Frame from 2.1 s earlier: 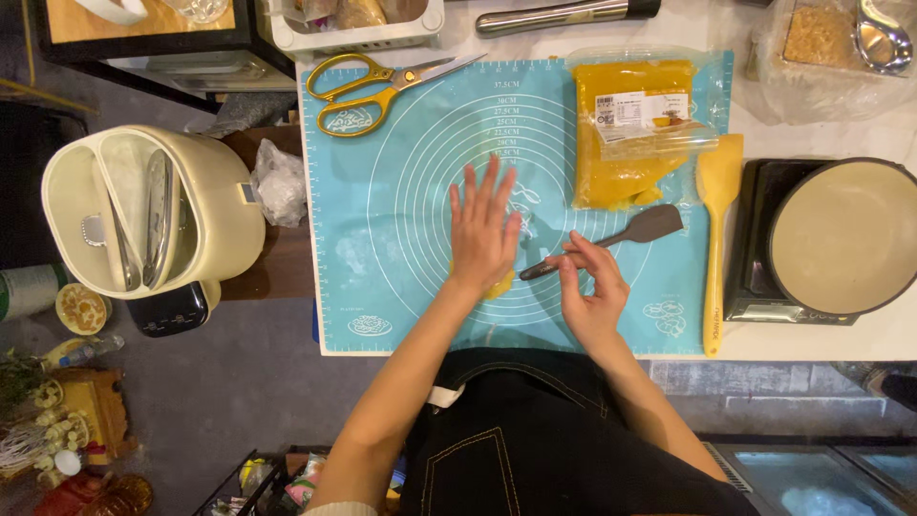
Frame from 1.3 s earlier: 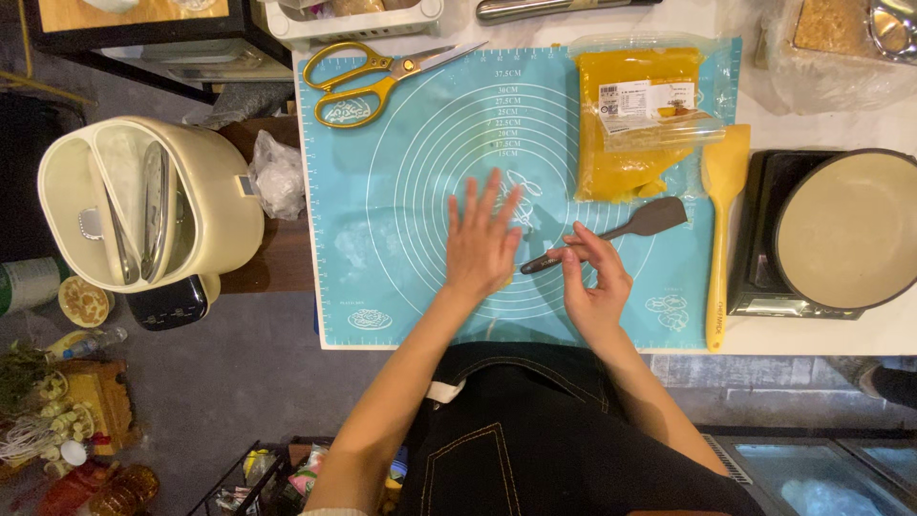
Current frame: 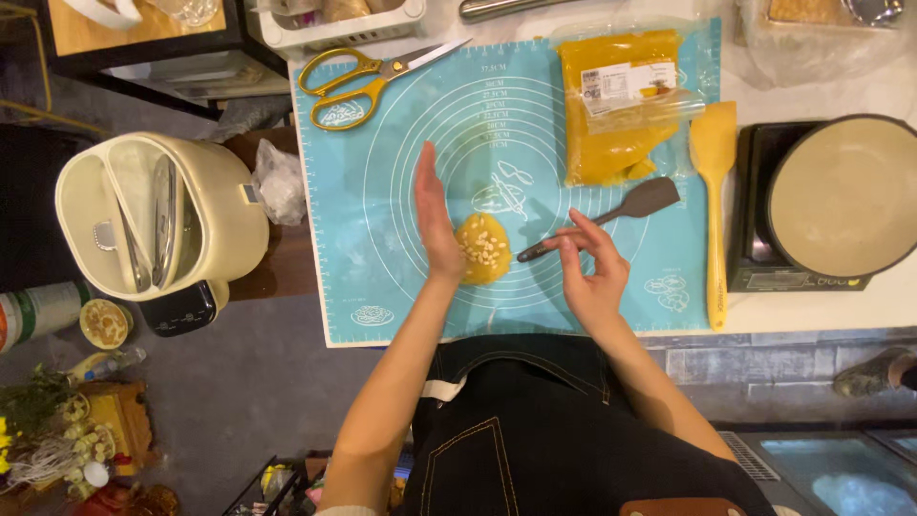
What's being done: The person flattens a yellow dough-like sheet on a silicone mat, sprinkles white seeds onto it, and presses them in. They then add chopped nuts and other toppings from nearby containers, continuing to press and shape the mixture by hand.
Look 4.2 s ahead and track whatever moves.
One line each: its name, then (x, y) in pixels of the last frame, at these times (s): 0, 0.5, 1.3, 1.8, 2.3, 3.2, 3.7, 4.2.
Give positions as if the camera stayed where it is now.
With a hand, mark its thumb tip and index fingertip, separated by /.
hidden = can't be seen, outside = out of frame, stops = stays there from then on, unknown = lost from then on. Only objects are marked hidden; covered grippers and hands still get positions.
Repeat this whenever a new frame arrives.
metal spoon: (870, 10) (870, 10) (870, 10) (870, 10) outside outside stops
left hand: (429, 196)/(423, 153) (503, 154)/(471, 106) (539, 179)/(529, 125) (439, 168)/(431, 132) (512, 208)/(510, 174) (608, 179)/(604, 142) (640, 159)/(642, 121) (624, 168)/(619, 133)
right hand: (563, 241)/(574, 211) (578, 240)/(591, 211) (589, 230)/(602, 202) (752, 232)/(775, 206) (893, 36)/(909, 8) outside outside outside

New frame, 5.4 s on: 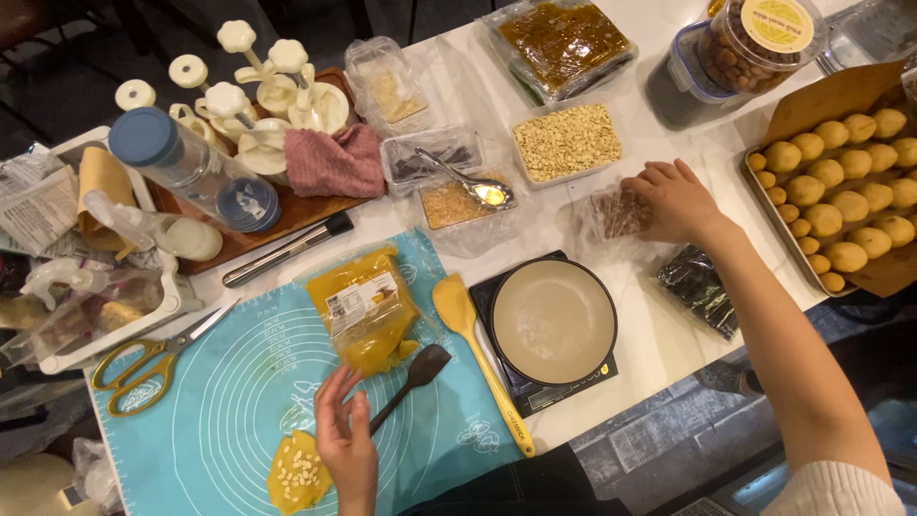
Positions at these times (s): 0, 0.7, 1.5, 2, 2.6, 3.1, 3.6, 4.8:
plastic-wrapped tub of chopped brown nuts: (628, 212) (583, 240) (496, 454) (474, 472) (471, 471) (473, 465) (486, 438) hidden
left hand: (360, 397)/(343, 369) (461, 374)/(458, 348) (435, 471)/(441, 460) (464, 486)/(461, 457) (435, 471)/(448, 451) (427, 471)/(442, 458) (460, 449)/(455, 439) outside
right hand: (644, 237)/(625, 184) (602, 267)/(601, 209) (493, 498)/(509, 435) (475, 500)/(495, 438) (476, 504)/(489, 439) (473, 504)/(490, 439) (486, 476)/(511, 409) unknown

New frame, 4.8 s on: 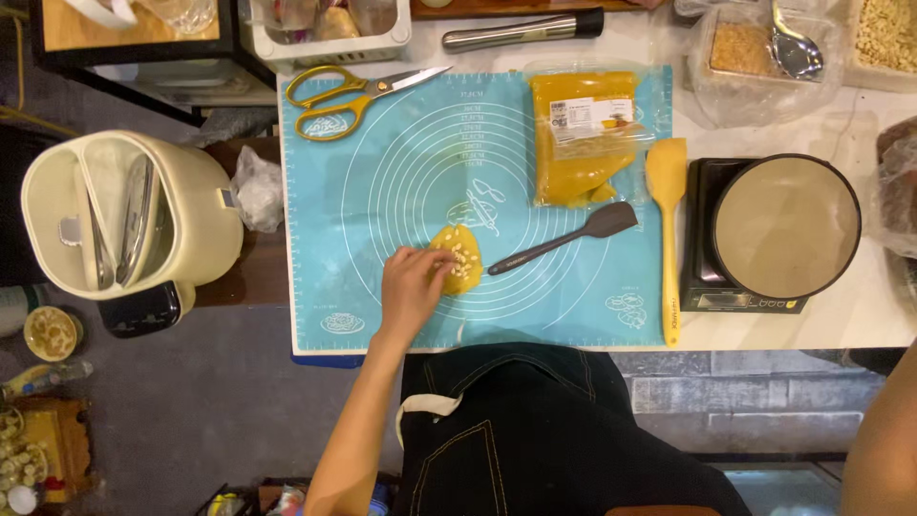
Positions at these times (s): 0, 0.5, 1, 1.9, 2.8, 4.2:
left hand: (451, 266)/(449, 258) (449, 263)/(446, 254) (433, 269)/(450, 249) (415, 288)/(437, 259) (439, 289)/(455, 253) (439, 302)/(448, 266)

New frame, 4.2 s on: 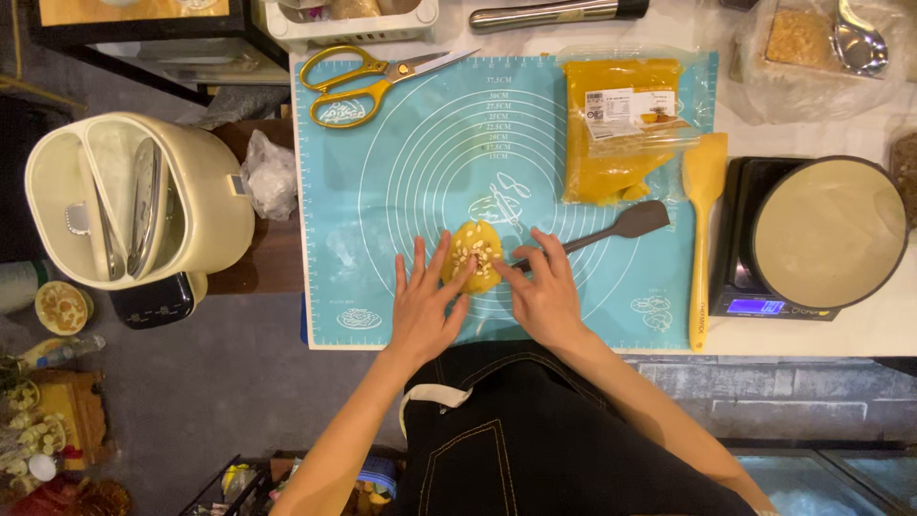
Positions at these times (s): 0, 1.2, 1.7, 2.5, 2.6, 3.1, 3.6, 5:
plastic-wrapped tub of chopped brown nuts: (904, 175) (904, 175) (904, 175) (906, 194) (909, 188) outside (908, 204) outside
left hand: (464, 298)/(474, 260) (503, 243)/(499, 201) (809, 246)/(848, 224) outside outside outside outside (651, 196)/(651, 184)
right hand: (519, 284)/(495, 262) outside outside outside outside outside outside outside

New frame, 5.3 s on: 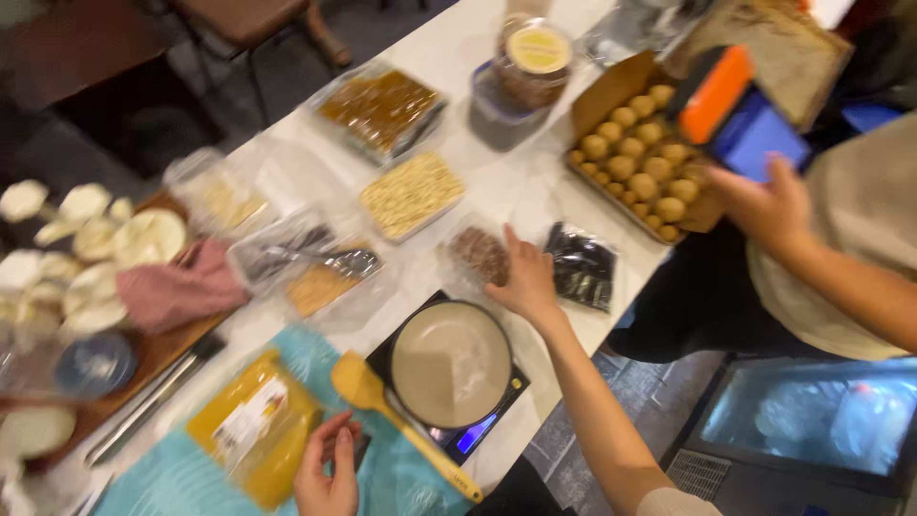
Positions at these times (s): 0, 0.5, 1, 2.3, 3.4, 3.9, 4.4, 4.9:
plastic-wrapped tub of chopped brown nuts: (481, 255) (493, 260) (493, 260) (492, 262) (496, 260) (512, 246) (499, 239) (489, 237)
left hand: (346, 432)/(346, 416) (388, 425)/(389, 404) (405, 357)/(406, 338) (409, 262)/(409, 266) (463, 226)/(453, 216) (508, 230)/(501, 217) (439, 299)/(429, 284) (384, 341)/(368, 328)
right hand: (487, 287)/(509, 223) (549, 352)/(570, 318) (591, 381)/(614, 353) (569, 293)/(568, 265) (517, 301)/(518, 241) (523, 293)/(519, 231) (536, 246)/(526, 211) (598, 251)/(598, 226)

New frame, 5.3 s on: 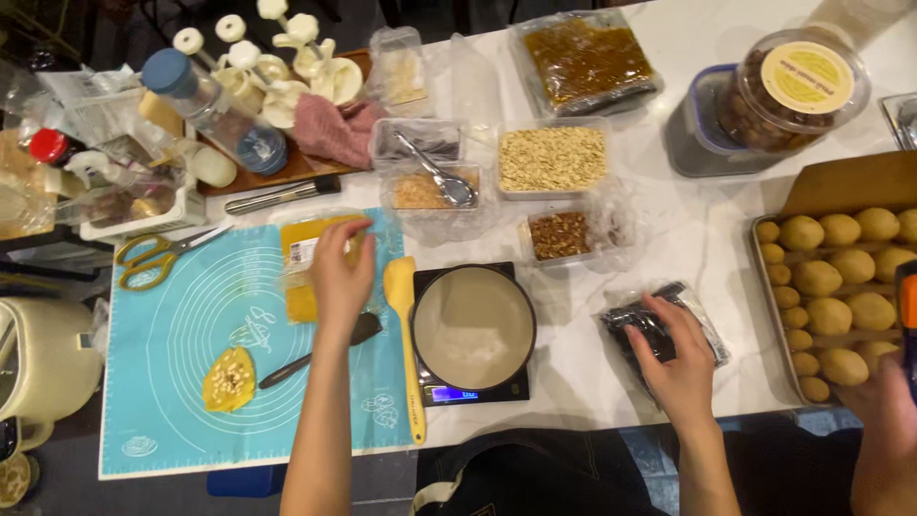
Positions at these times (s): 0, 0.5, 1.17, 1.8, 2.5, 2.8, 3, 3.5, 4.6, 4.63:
metal spoon: (449, 183) (440, 183) (450, 182) (424, 174) (395, 138) stops
left hand: (369, 238)/(365, 223) (413, 169)/(426, 157) (419, 167)/(423, 159) (375, 166)/(380, 176) (326, 157)/(326, 146) (334, 193)/(331, 179) (334, 209)/(332, 194) (342, 218)/(341, 198) (410, 217)/(413, 218) (409, 218)/(412, 218)
right hand: (628, 327)/(646, 297) (592, 349)/(612, 319) (560, 361)/(585, 335) (639, 371)/(680, 351) (688, 409)/(722, 392) (692, 410)/(759, 401) (709, 424)/(813, 429) (876, 490)/outside (473, 204)/(485, 173) (469, 204)/(475, 174)

